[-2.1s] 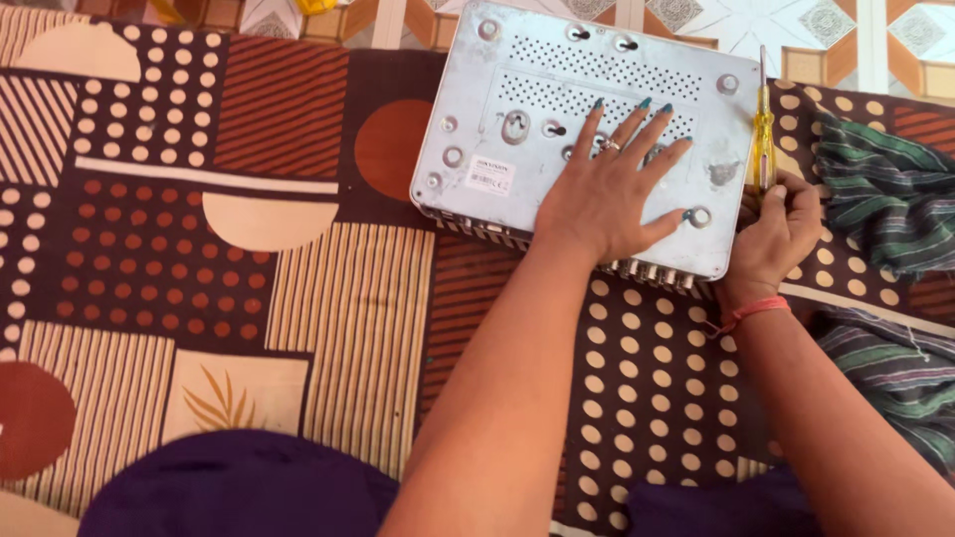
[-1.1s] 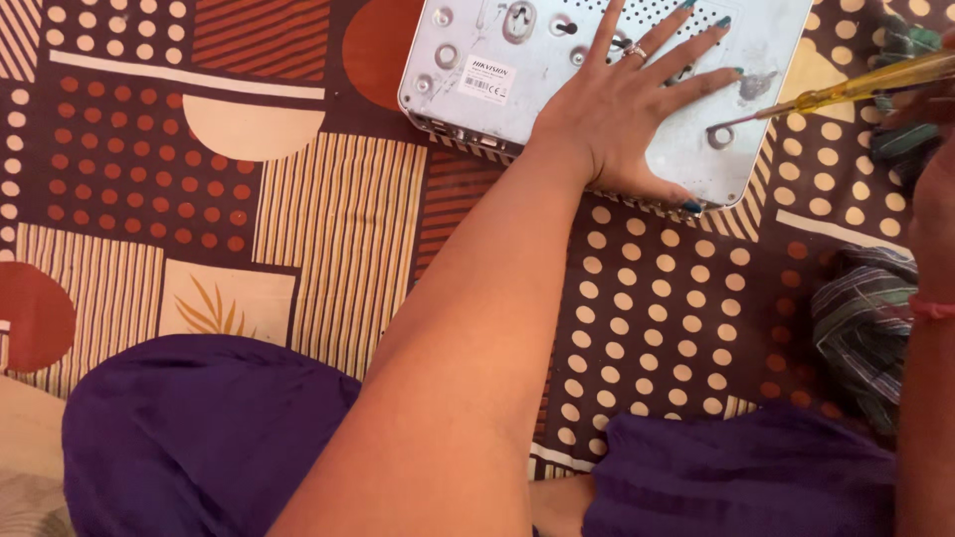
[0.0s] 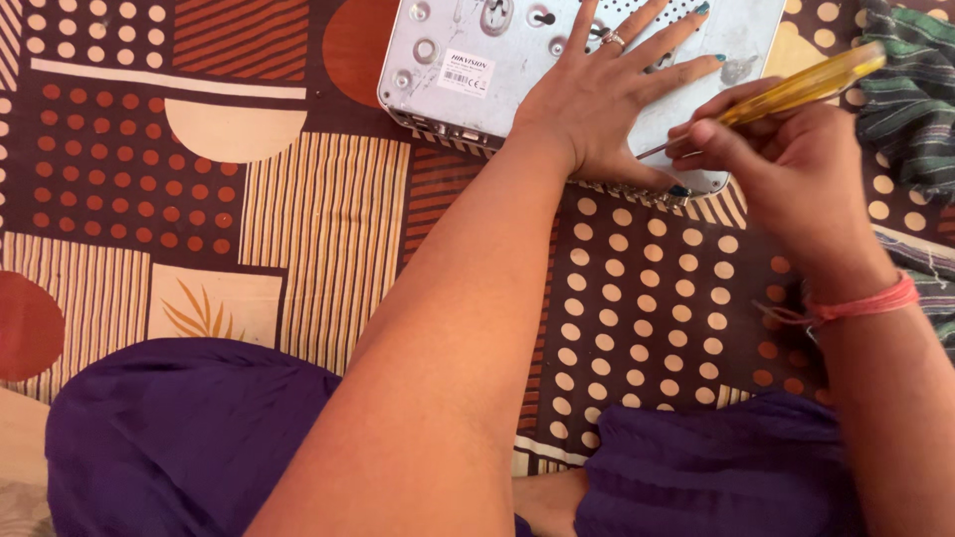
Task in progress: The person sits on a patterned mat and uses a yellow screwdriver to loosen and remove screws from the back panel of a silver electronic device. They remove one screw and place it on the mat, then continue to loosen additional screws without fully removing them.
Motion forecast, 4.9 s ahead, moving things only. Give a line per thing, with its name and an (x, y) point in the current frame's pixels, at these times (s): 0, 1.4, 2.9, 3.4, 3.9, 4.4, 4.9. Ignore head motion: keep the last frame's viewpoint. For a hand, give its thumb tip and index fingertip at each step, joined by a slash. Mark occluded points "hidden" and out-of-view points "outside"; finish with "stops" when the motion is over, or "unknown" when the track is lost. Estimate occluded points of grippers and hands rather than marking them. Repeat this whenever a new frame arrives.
yellow screwdriver: (768, 101) (819, 100) (917, 108) (916, 118) (890, 118) (886, 116) (877, 129)
left hand: (675, 194)/(715, 58) (673, 195)/(715, 59) (718, 168)/(733, 24) (720, 168)/(730, 30) (713, 176)/(729, 34) (710, 179)/(722, 32) (709, 182)/(721, 37)
right hand: (705, 124)/(703, 113) (761, 130)/(747, 130) (846, 119)/(839, 117) (844, 128)/(834, 127) (817, 132)/(809, 127) (820, 134)/(808, 125) (816, 148)/(801, 138)

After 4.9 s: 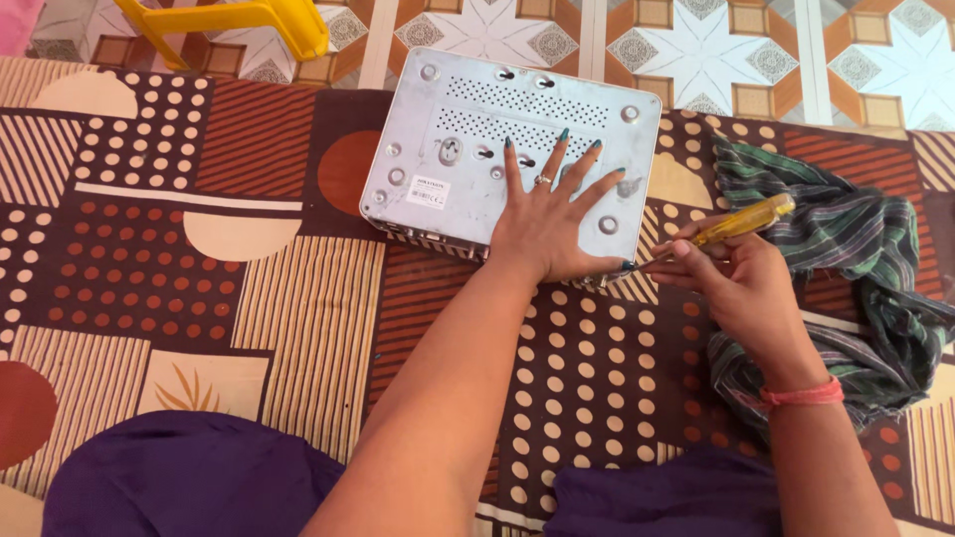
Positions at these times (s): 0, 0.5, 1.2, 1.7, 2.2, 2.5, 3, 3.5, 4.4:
yellow screwdriver: (719, 231) (706, 241) (699, 242) (697, 240) (698, 240) (695, 240) (642, 239) (661, 227) (677, 221)
left hand: (621, 269)/(616, 170) (621, 270)/(615, 172) (623, 267)/(615, 172) (622, 266)/(615, 171) (622, 268)/(614, 172) (623, 268)/(615, 170) (626, 266)/(614, 171) (620, 265)/(616, 171) (620, 274)/(621, 264)
right hand: (683, 244)/(675, 237) (670, 252)/(666, 242) (661, 254)/(658, 244) (659, 253)/(655, 243) (664, 253)/(660, 243) (656, 256)/(654, 244) (615, 255)/(634, 233) (624, 246)/(644, 237) (638, 236)/(652, 219)

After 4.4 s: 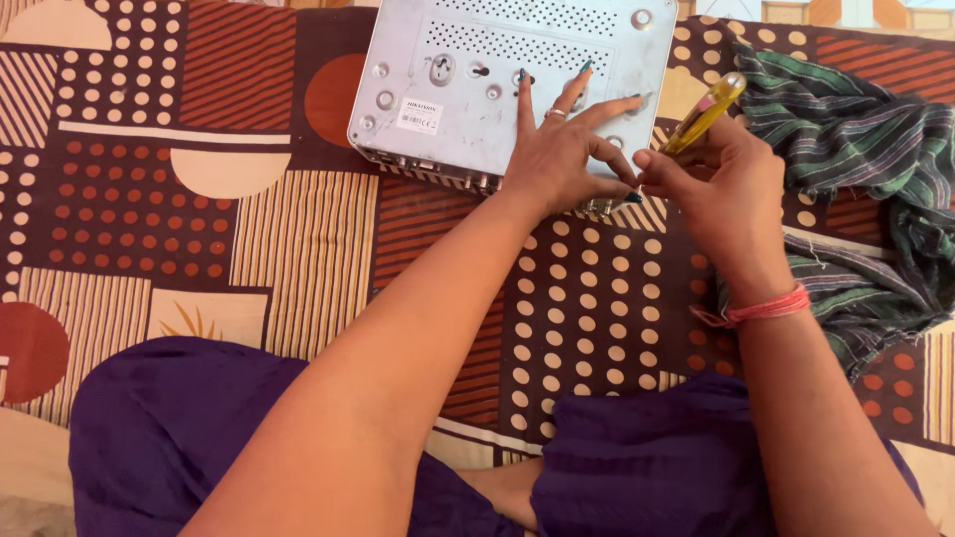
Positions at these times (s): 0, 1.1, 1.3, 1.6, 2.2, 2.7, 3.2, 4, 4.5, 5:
yellow screwdriver: (691, 134) (702, 131) (664, 148) (683, 135) (651, 149) (653, 142) (671, 134) (667, 142) (690, 136) (685, 138)
right hand: (647, 154)/(662, 134) (682, 132)/(716, 124) (657, 151)/(699, 145) (667, 144)/(704, 138) (653, 169)/(652, 144) (650, 158)/(654, 137) (660, 145)/(683, 132) (648, 154)/(664, 133) (666, 137)/(696, 154) (661, 139)/(709, 148)

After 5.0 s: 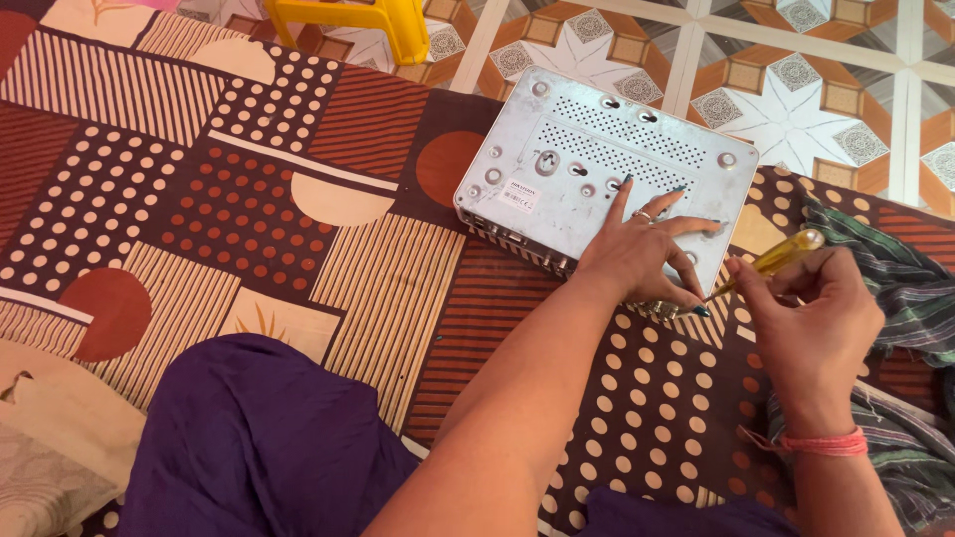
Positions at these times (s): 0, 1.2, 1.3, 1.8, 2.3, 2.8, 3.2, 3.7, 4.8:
yellow screwdriver: (764, 264) (783, 272) (777, 274) (765, 273) (771, 274) (771, 273) (762, 278) (764, 285) (777, 282)
right hand: (740, 260)/(784, 278) (766, 259)/(805, 278) (766, 259)/(802, 280) (746, 264)/(792, 281) (753, 256)/(797, 287) (750, 262)/(784, 257) (745, 271)/(751, 251) (767, 284)/(767, 250) (765, 263)/(805, 281)

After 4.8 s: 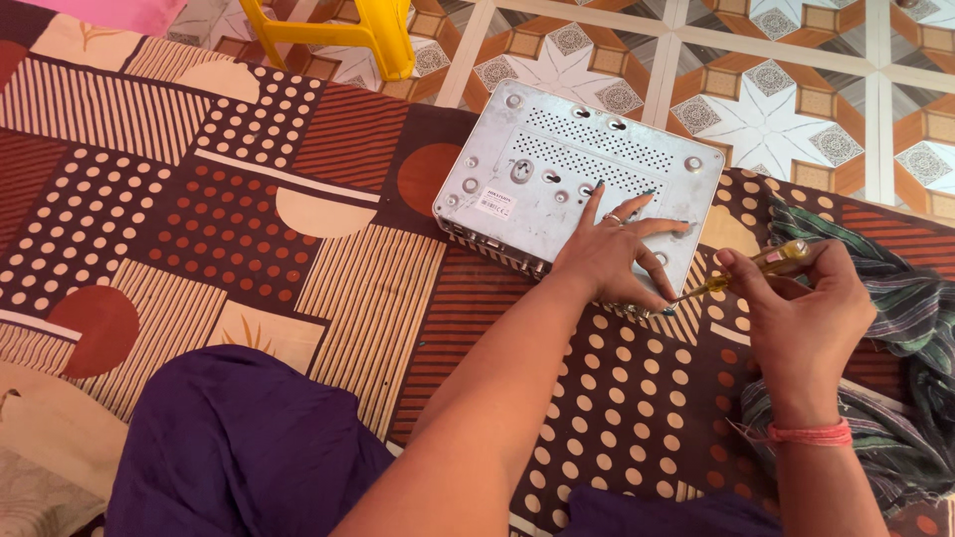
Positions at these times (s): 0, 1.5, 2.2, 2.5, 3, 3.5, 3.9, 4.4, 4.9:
yellow screwdriver: (742, 272) (714, 269) (708, 266) (717, 266) (724, 261) (716, 269) (719, 267) (727, 266) (738, 272)
right hand: (730, 253)/(768, 269) (720, 276)/(718, 254) (709, 269)/(713, 250) (712, 268)/(716, 254) (715, 266)/(715, 248) (700, 269)/(728, 273) (698, 263)/(734, 271) (703, 259)/(739, 270) (727, 263)/(731, 245)

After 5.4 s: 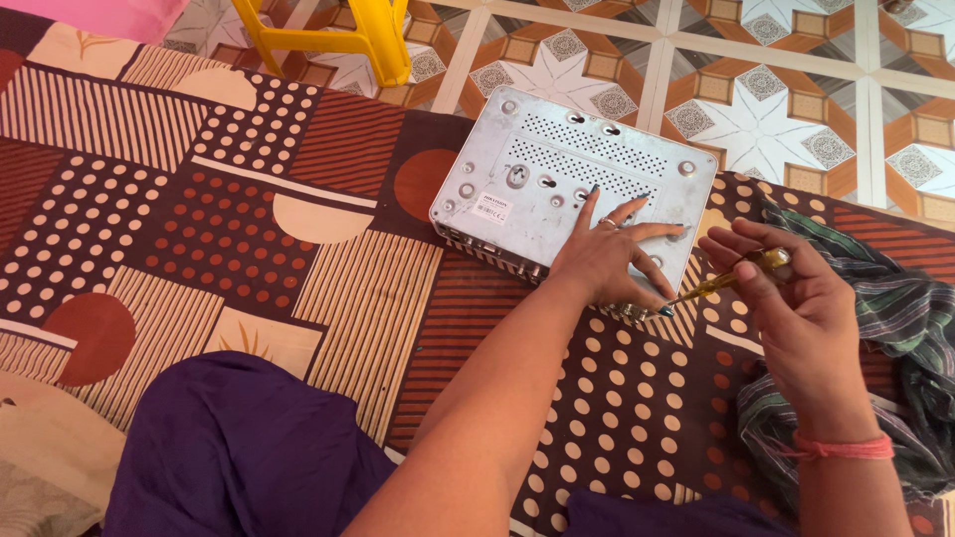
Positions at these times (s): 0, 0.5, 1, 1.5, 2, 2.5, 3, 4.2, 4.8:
yellow screwdriver: (730, 276) (718, 276) (716, 276) (719, 275) (712, 284) (715, 280) (713, 282) (715, 267) (727, 268)
left hand: (656, 317)/(665, 300) (656, 316)/(665, 297) (655, 315)/(664, 297) (666, 299)/(659, 287) (667, 299)/(658, 285) (660, 296)/(663, 291) (667, 299)/(660, 289) stops
right hand: (745, 265)/(734, 229) (717, 272)/(713, 253) (718, 260)/(720, 248) (747, 241)/(735, 253) (759, 232)/(741, 279) (784, 229)/(725, 255) (744, 237)/(717, 274) (696, 268)/(712, 253) (716, 267)/(748, 246)

